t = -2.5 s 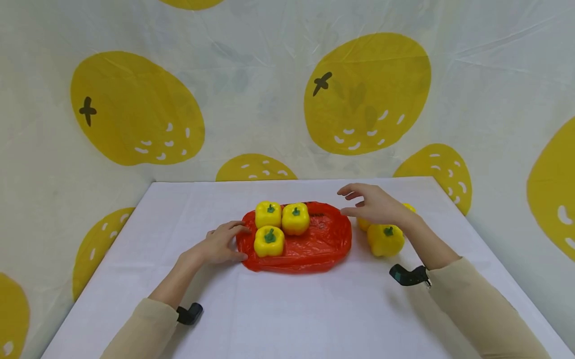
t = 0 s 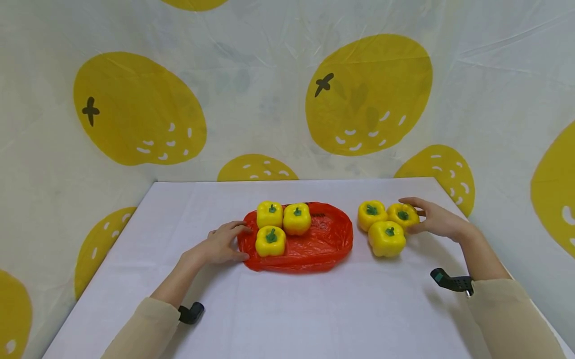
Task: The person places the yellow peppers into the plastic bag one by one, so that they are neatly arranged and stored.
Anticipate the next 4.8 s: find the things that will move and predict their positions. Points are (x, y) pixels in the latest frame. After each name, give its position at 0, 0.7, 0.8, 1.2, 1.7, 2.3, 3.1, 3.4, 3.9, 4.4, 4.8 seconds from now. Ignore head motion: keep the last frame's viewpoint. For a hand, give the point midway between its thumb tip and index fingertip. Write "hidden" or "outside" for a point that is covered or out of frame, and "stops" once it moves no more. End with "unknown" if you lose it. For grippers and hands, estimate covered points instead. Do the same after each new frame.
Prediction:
yellow bell pepper: (403, 216) (404, 217) (405, 217) (406, 218) (412, 214) (416, 203) (403, 196) (390, 197) (370, 201) (351, 212) (340, 220)
right hand: (409, 216) (411, 218) (411, 218) (414, 219) (423, 214) (427, 203) (412, 196) (400, 198) (379, 201) (361, 214) (348, 222)

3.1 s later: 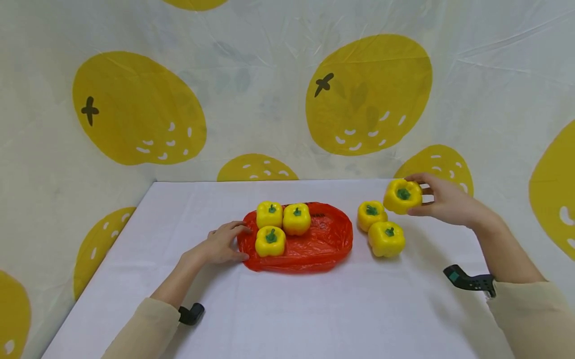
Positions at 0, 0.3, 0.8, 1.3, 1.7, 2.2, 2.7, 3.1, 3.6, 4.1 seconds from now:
yellow bell pepper: (402, 196) (389, 198) (370, 201) (351, 212) (340, 221) (326, 229) (315, 237) (309, 240) (303, 243) (300, 240)
right hand: (412, 196) (399, 198) (379, 202) (361, 214) (348, 222) (336, 228) (326, 238) (319, 241) (313, 244) (311, 240)

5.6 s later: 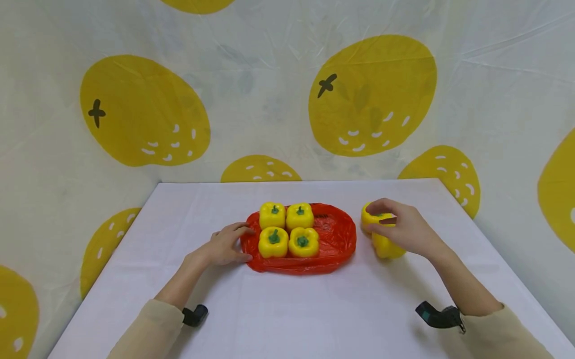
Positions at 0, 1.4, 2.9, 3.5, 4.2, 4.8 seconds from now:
yellow bell pepper: (389, 243) (390, 239) (367, 219) (344, 217) (331, 217) (326, 218)
right hand: (374, 219) (395, 237) (374, 217) (351, 215) (337, 213) (332, 216)

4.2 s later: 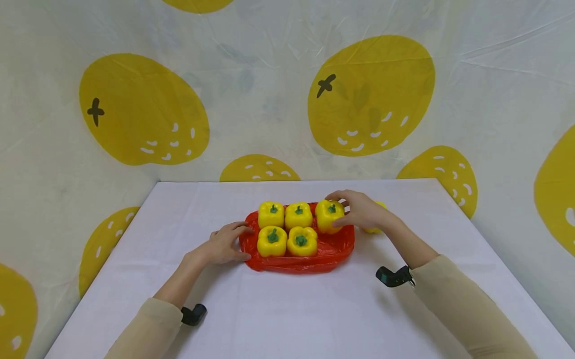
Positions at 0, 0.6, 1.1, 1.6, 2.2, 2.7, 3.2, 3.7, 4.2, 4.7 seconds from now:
right hand: (335, 213) (331, 215) (341, 212) (359, 207) (374, 208) (377, 213) (379, 215) (380, 214) (377, 212) (374, 212)

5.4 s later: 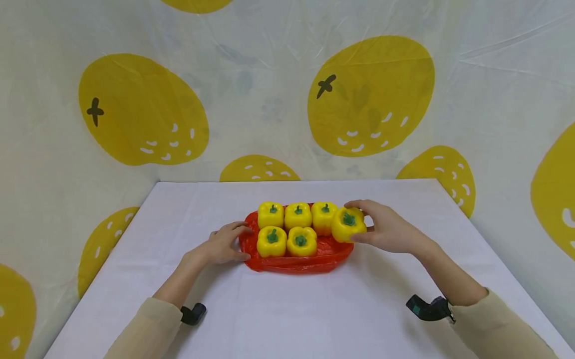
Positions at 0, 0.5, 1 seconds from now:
yellow bell pepper: (349, 224) (337, 234) (333, 240)
right hand: (354, 224) (345, 232) (341, 239)

